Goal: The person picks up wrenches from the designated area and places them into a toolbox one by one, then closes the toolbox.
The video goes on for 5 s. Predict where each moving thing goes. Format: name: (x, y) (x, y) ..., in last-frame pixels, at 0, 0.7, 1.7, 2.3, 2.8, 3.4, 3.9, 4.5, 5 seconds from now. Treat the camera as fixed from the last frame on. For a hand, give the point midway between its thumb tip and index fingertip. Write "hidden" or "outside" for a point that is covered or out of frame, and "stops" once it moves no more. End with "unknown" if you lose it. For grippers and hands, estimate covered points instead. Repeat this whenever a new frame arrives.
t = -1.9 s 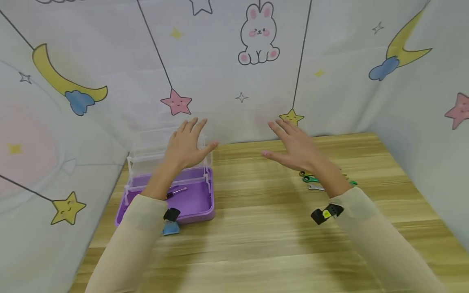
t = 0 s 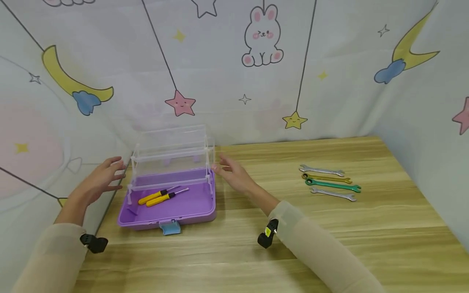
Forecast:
purple toolbox with clear lid: (169, 187) (169, 187) (170, 187) (170, 187) (171, 187) (195, 182) (225, 182) (250, 180) (260, 178)
left hand: (120, 158) (133, 171) (134, 181) (133, 181) (134, 182) (157, 177) (185, 175) (209, 170) (219, 171)
right hand: (213, 160) (205, 170) (208, 177) (208, 176) (208, 175) (233, 170) (261, 171) (284, 168) (291, 166)

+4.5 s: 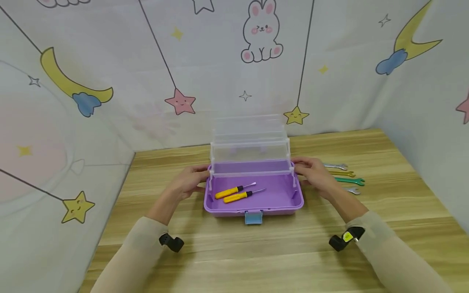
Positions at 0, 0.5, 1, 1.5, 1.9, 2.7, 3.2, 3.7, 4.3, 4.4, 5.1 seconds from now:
purple toolbox with clear lid: (252, 177) (262, 175) stops
silver wrench: (328, 165) (328, 165) (328, 165) (328, 165) (328, 165) (312, 166) stops
left hand: (211, 168) (221, 169) stops
right hand: (286, 164) (293, 162) (293, 163) (304, 159) (316, 160) (314, 165) stops

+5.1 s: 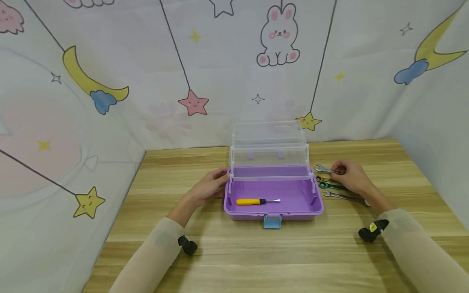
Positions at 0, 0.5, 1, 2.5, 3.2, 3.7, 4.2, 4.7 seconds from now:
silver wrench: (334, 172) (334, 167) (328, 152) (275, 164) (275, 168) (276, 169) (279, 171) (279, 171)
right hand: (326, 172) (327, 167) (321, 155) (271, 166) (271, 169) (271, 170) (272, 167) (295, 161)

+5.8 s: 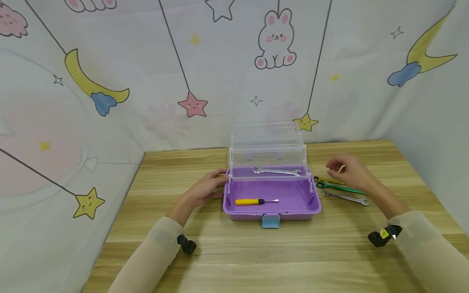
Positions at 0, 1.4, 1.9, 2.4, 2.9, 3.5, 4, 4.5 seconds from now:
gold ratchet wrench: (336, 181) (336, 180) (334, 179) (335, 179) (335, 178) (335, 175) (333, 166) (326, 154)
right hand: (321, 170) (326, 180) (325, 179) (325, 179) (326, 179) (327, 177) (327, 169) (321, 159)

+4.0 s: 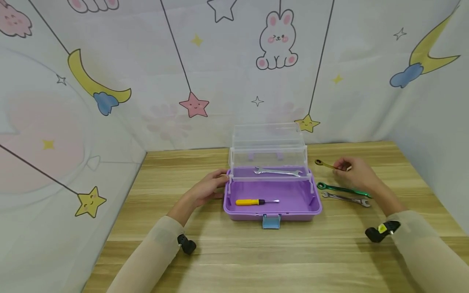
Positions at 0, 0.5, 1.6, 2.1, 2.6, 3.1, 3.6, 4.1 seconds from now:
gold ratchet wrench: (333, 167) (327, 155) (285, 158) (273, 163) (268, 167) (268, 168) (271, 174) (271, 174)
right hand: (328, 170) (322, 160) (283, 161) (271, 165) (266, 169) stops

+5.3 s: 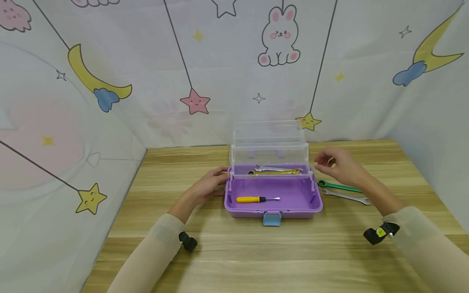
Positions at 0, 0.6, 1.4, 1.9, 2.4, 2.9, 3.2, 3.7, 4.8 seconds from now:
green ratchet wrench: (343, 187) (343, 187) (336, 187) (339, 185) (339, 185) (338, 184) (338, 184) (338, 184) (341, 177)
right hand: (310, 165) (323, 173) (333, 183) (331, 185) (330, 185) (331, 185) (331, 184) (331, 184) (334, 179)

